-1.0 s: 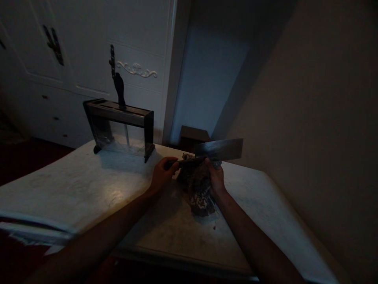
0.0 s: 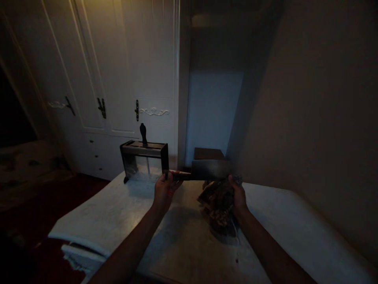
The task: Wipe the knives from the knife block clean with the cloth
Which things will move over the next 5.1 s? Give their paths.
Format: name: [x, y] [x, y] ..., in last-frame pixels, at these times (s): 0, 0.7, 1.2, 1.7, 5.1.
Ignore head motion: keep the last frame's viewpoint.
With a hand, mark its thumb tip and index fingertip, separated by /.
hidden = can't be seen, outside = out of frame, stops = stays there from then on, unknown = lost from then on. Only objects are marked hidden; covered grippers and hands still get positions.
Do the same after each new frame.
black-handled steel cleaver: [202, 170] [176, 154] [134, 121] [113, 127] [154, 144]
left hand: [172, 173]/[173, 174] [138, 140]/[137, 142] [89, 72]/[88, 79] [105, 66]/[104, 77] [158, 116]/[155, 118]

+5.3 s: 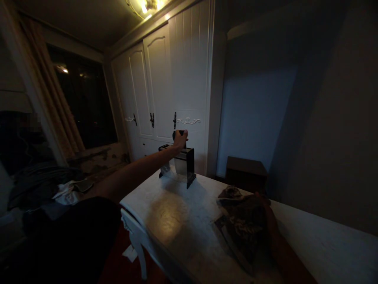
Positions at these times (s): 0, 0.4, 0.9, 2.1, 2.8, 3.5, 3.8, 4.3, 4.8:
black-handled honing steel rod: [174, 137] [174, 137] [174, 137] [175, 150] [189, 149] [220, 147] [238, 175] [257, 195] [255, 195]
brown patterned cloth: [242, 226] [242, 226] [241, 225] [245, 224] [243, 226] [234, 221] [236, 220] [237, 220] [233, 222]
left hand: [186, 131]/[184, 133] [185, 135]/[183, 138] [186, 136]/[185, 138] [177, 136]/[175, 135] unknown
right hand: [253, 194]/[249, 198] [253, 194]/[249, 198] [253, 195]/[250, 198] [254, 196]/[253, 197] [253, 195]/[249, 198] [255, 193]/[239, 193] [258, 190]/[242, 191] [255, 191]/[252, 190] [245, 191]/[245, 194]

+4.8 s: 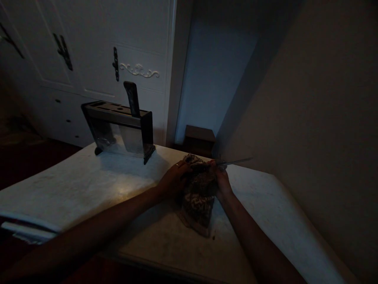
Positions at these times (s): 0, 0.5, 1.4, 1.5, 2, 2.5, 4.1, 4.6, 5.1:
black-handled honing steel rod: [220, 164] [208, 163] [202, 161] [203, 161] [202, 158] [197, 164] [218, 173] [213, 172] [214, 169]
brown patterned cloth: [198, 192] [202, 188] [211, 182] [211, 182] [210, 181] [209, 183] [196, 199] stops
left hand: [185, 176]/[192, 173] [183, 166]/[184, 170] [176, 161]/[180, 158] [175, 161]/[180, 158] [170, 159]/[176, 154] [172, 156]/[174, 165] unknown
right hand: [212, 162]/[210, 164] [219, 158]/[217, 162] [233, 156]/[231, 161] [233, 156]/[231, 161] [232, 155]/[230, 160] [228, 157]/[224, 159] [196, 174]/[198, 171] [199, 171]/[200, 171] [199, 170]/[200, 171]

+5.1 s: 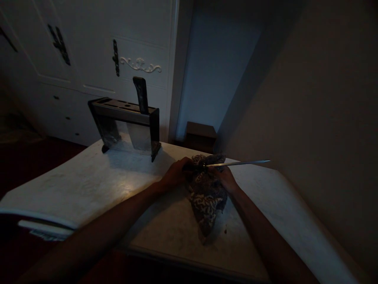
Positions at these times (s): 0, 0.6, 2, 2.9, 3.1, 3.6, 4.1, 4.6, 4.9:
black-handled honing steel rod: [223, 165] [226, 164] [227, 167] [229, 152] [231, 153] [224, 154] [225, 151] [227, 153] [228, 155]
brown patterned cloth: [207, 196] [208, 197] [209, 202] [207, 207] [203, 205] [209, 208] [211, 212] [211, 211] [209, 208]
left hand: [192, 173]/[194, 167] [192, 173]/[196, 167] [194, 173]/[195, 170] [199, 189]/[201, 164] [197, 184]/[201, 167] [204, 183]/[197, 160] [204, 188]/[207, 173] [205, 186]/[204, 164] [205, 182]/[199, 159]
right hand: [209, 167]/[208, 167] [210, 165]/[206, 167] [209, 170]/[209, 167] [203, 177]/[202, 165] [205, 173]/[204, 167] [213, 165]/[211, 167] stops

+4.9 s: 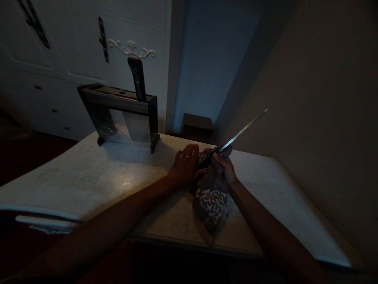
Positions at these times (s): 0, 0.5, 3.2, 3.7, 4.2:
black-handled honing steel rod: [229, 143] [231, 143] [79, 3] [79, 6] [82, 10]
left hand: [206, 171]/[200, 148] [209, 169]/[206, 156] outside outside outside

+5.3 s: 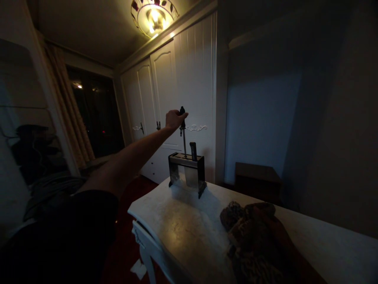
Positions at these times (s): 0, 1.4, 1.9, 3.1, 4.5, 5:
black-handled honing steel rod: [184, 135] [185, 155] [185, 155] [186, 159] stops
brown patterned cloth: [253, 242] [254, 248] [253, 246] [254, 259] [252, 259] [285, 251]
left hand: [187, 114]/[182, 119] [188, 144]/[184, 149] [187, 144]/[184, 150] [203, 183]/[206, 185] [218, 197]/[219, 200] [216, 197]/[215, 198]
right hand: [253, 209]/[251, 214] [253, 209]/[252, 213] [253, 209]/[252, 213] [254, 208]/[255, 212] [226, 228]/[235, 203] [283, 227]/[278, 209]

